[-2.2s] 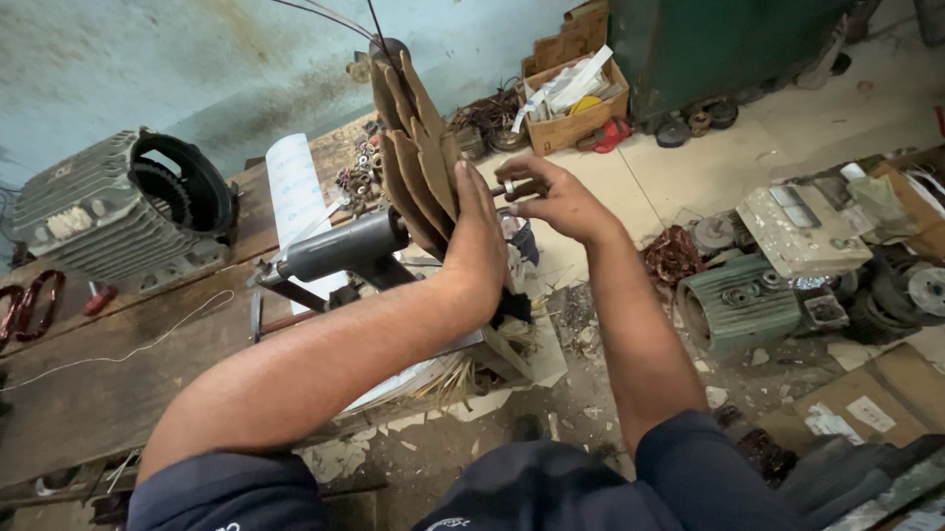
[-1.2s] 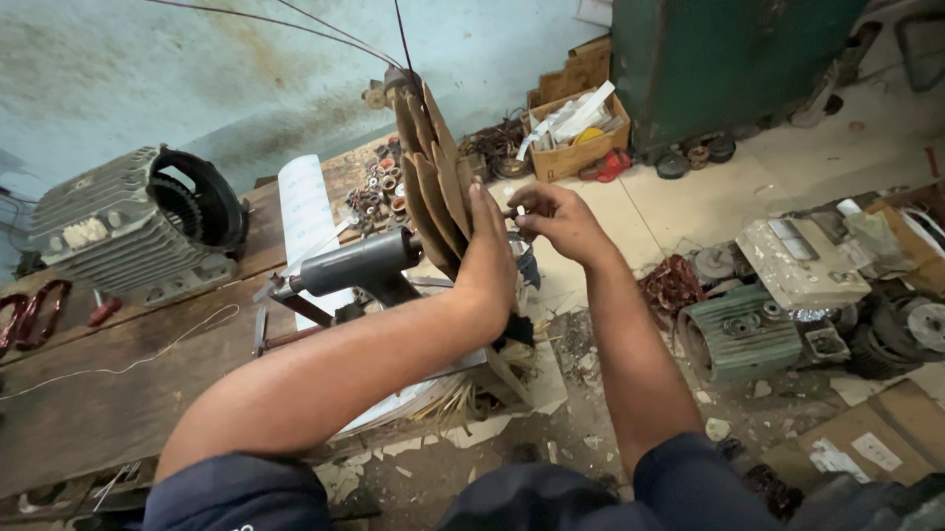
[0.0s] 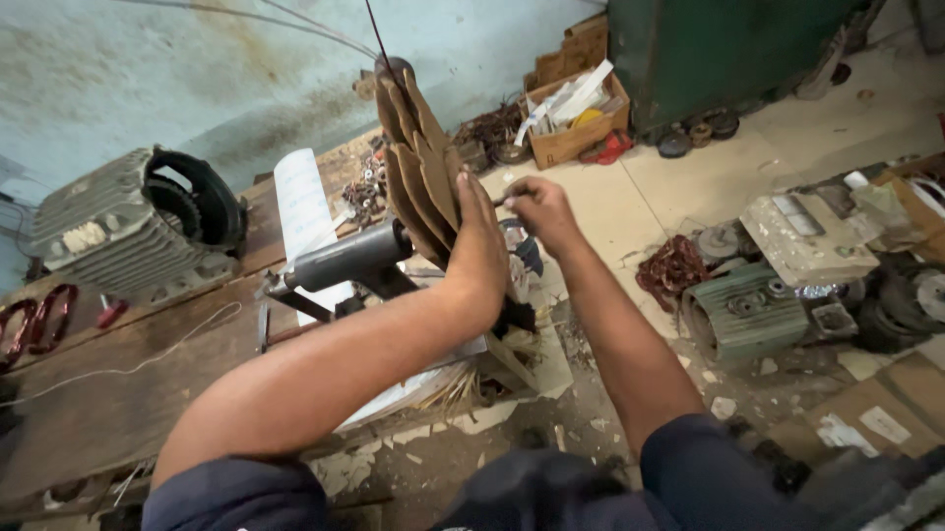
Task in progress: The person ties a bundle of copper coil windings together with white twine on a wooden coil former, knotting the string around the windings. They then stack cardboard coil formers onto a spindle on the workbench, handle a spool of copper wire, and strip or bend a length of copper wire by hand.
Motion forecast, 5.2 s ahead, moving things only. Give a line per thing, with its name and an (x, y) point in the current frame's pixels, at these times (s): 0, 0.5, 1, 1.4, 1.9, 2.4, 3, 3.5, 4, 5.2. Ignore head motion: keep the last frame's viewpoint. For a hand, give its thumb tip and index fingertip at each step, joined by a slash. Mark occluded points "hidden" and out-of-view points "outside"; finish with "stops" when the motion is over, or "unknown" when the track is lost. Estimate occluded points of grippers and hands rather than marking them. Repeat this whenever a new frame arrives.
stack of coil formers with copper windings: (418, 170) (429, 180) (438, 185) (437, 184) (424, 177) (429, 184) (440, 200) (432, 205) (440, 205) (640, 233)
former plate with red-striped wooden block: (449, 162) (455, 168) (460, 170) (460, 167) (454, 165) (460, 179) (470, 198) (467, 203) (473, 202) (691, 237)
left hand: (489, 269)/(485, 212) (481, 280)/(482, 211) (484, 278)/(486, 227) (476, 266)/(485, 212) (489, 262)/(485, 213) (487, 279)/(487, 226) (485, 301)/(450, 277) (479, 298)/(444, 271) (482, 297)/(459, 286) (635, 343)/(613, 314)
right hand: (500, 194)/(498, 188) (497, 384)/(497, 343) (453, 348)/(442, 318) (564, 316)/(568, 305) (475, 196)/(456, 152) (475, 202)/(443, 163) (488, 205)/(444, 176) (488, 210)/(437, 180) (490, 212)/(442, 178) (723, 250)/(709, 191)

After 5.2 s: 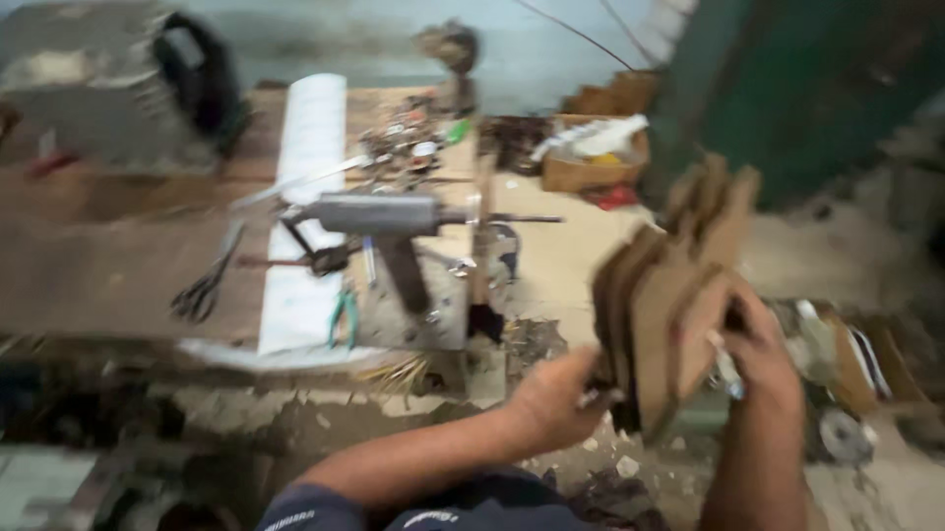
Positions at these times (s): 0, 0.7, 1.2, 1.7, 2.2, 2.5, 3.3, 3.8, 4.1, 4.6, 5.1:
stack of coil formers with copper windings: (650, 295) (230, 357) (116, 402) (71, 301) (80, 302) (68, 305) (22, 281) (22, 281) (22, 281) (22, 281) (55, 273)
former plate with red-striped wooden block: (697, 317) (350, 360) (178, 355) (86, 277) (105, 289) (104, 297) (111, 291) (123, 292) (199, 286) (298, 268) (282, 256)
left hand: (616, 397)/(604, 363) (259, 468)/(240, 418) (168, 422)/(151, 410) (89, 327)/(75, 323) (75, 351)/(97, 349) (31, 370)/(90, 367) outside/(2, 324) (18, 311)/(21, 310) (126, 254)/(130, 244) (291, 208)/(301, 194) (28, 288)/(36, 241)
right hand: (707, 335)/(713, 279) (442, 358)/(452, 298) (206, 339)/(243, 314) (89, 271)/(135, 253) (111, 281)/(153, 257) (113, 297)/(155, 262) (150, 268)/(176, 235) (231, 287)/(254, 279) (298, 337)/(327, 337) (328, 376)/(347, 378) (217, 335)/(233, 322)

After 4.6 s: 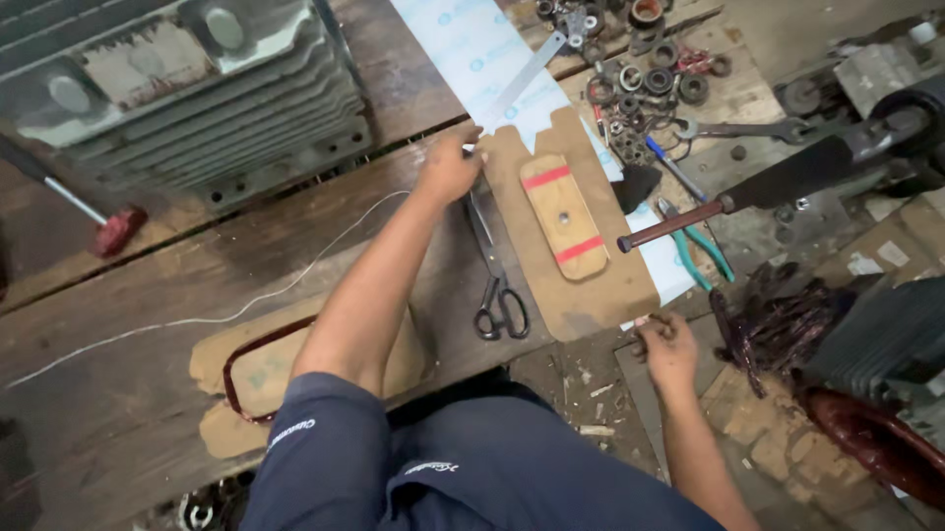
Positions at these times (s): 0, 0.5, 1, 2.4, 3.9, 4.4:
stack of coil formers with copper windings: (288, 372) (310, 364) (324, 358) (333, 362) (320, 363) (309, 364)
left hand: (491, 148)/(485, 123) (279, 394)/(234, 339) (330, 406)/(295, 321) (329, 415)/(292, 332) (276, 362)/(270, 339) (303, 341)/(307, 327)
right hand: (638, 315)/(647, 306) (521, 333)/(528, 311) (360, 350)/(352, 292) (367, 332)/(367, 312) (366, 324)/(362, 309) (361, 311)/(360, 289)

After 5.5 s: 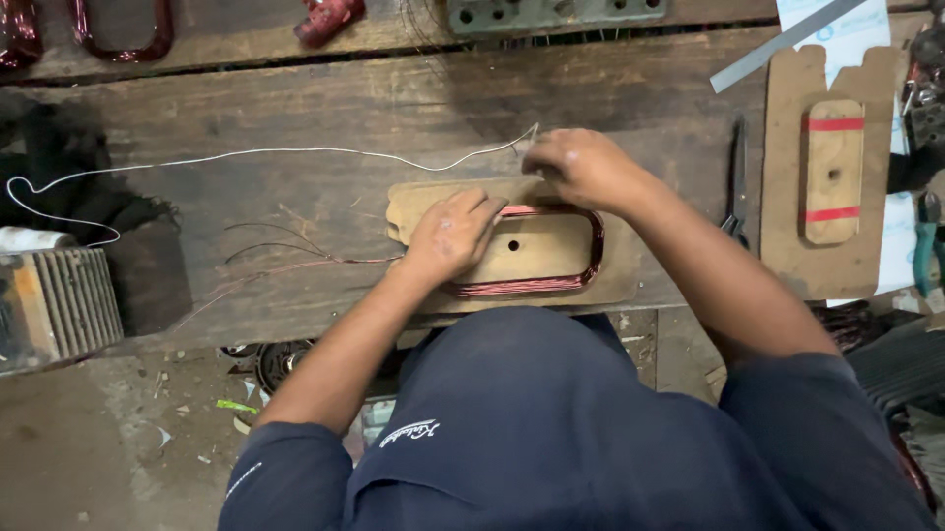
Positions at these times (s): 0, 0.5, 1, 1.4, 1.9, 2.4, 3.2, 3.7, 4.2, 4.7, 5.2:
white twine: (317, 149) (315, 150) (318, 150) (314, 149) (312, 149) (304, 149) (288, 160) (301, 161) (297, 161) stops
left hand: (498, 221)/(500, 205) (496, 228)/(503, 205) (498, 233)/(507, 206) (502, 223)/(506, 205) (500, 221)/(501, 204) (497, 218)/(501, 199) (514, 182)/(522, 167) (480, 160)/(496, 162) (472, 168)/(487, 171) (471, 179)/(487, 178) (491, 166)/(509, 159)
right hand: (539, 178)/(529, 169) (531, 200)/(512, 189) (536, 205)/(514, 192) (552, 218)/(525, 219) (528, 225)/(518, 225) (532, 193)/(521, 190) (526, 210)/(513, 198) (552, 213)/(536, 208) (558, 212)/(551, 205) (536, 201)/(531, 192) (527, 199)/(524, 192)

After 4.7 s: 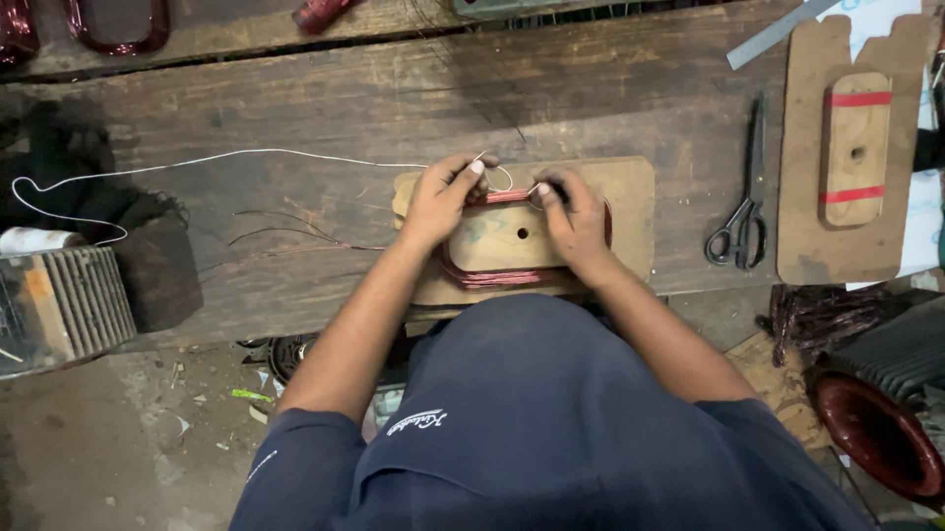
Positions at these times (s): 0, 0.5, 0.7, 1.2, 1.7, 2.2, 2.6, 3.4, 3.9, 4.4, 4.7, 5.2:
white twine: (303, 153) (296, 151) (299, 152) (305, 155) (321, 146) (308, 156) (318, 157) (323, 155) (321, 155) (316, 156) stops
left hand: (478, 167)/(494, 165) (498, 153)/(517, 144) (511, 143)/(533, 135) (518, 147)/(527, 150) (565, 164)/(569, 162) (485, 132)/(462, 117) (512, 163)/(505, 114) (518, 186)/(529, 167) (513, 177)/(523, 175) (499, 175)/(493, 168) (516, 175)/(498, 168) (522, 174)/(512, 159)
right hand: (545, 187)/(540, 179) (536, 186)/(532, 179) (540, 185)/(536, 176) (551, 170)/(551, 151) (538, 178)/(540, 176) (536, 176)/(539, 172) (545, 174)/(542, 168) (546, 176)/(543, 174) (543, 188)/(540, 172) (543, 184)/(543, 181) (548, 207)/(538, 203) (546, 242)/(539, 241)

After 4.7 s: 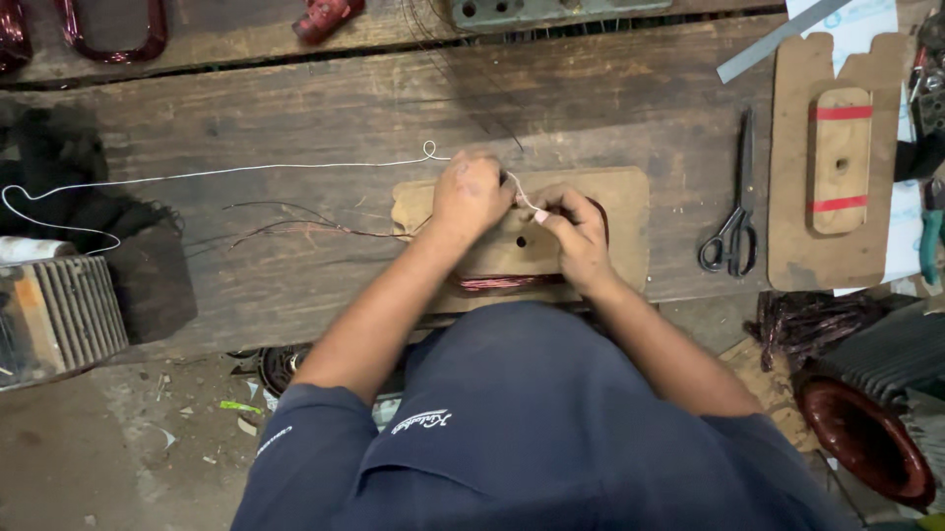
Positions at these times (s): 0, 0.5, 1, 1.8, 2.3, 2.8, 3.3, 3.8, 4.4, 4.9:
white twine: (310, 165) (309, 165) (311, 196) (308, 177) (310, 188) (308, 188) (315, 186) stops
left hand: (512, 184)/(494, 177) (518, 183)/(509, 168) (527, 194)/(523, 173) (536, 180)/(534, 153) (524, 182)/(523, 148) (515, 179)/(507, 176) (512, 177)/(505, 175) (515, 175)/(510, 172) (521, 171)/(524, 172) (507, 170)/(504, 151)
right hand: (545, 216)/(535, 212) (543, 250)/(536, 249) (587, 270)/(574, 231) (678, 434)/(801, 424) (548, 215)/(566, 166) (551, 225)/(552, 213) (546, 217)/(546, 206) (545, 221)/(547, 210) (548, 208)/(554, 220) (533, 223)/(545, 226)

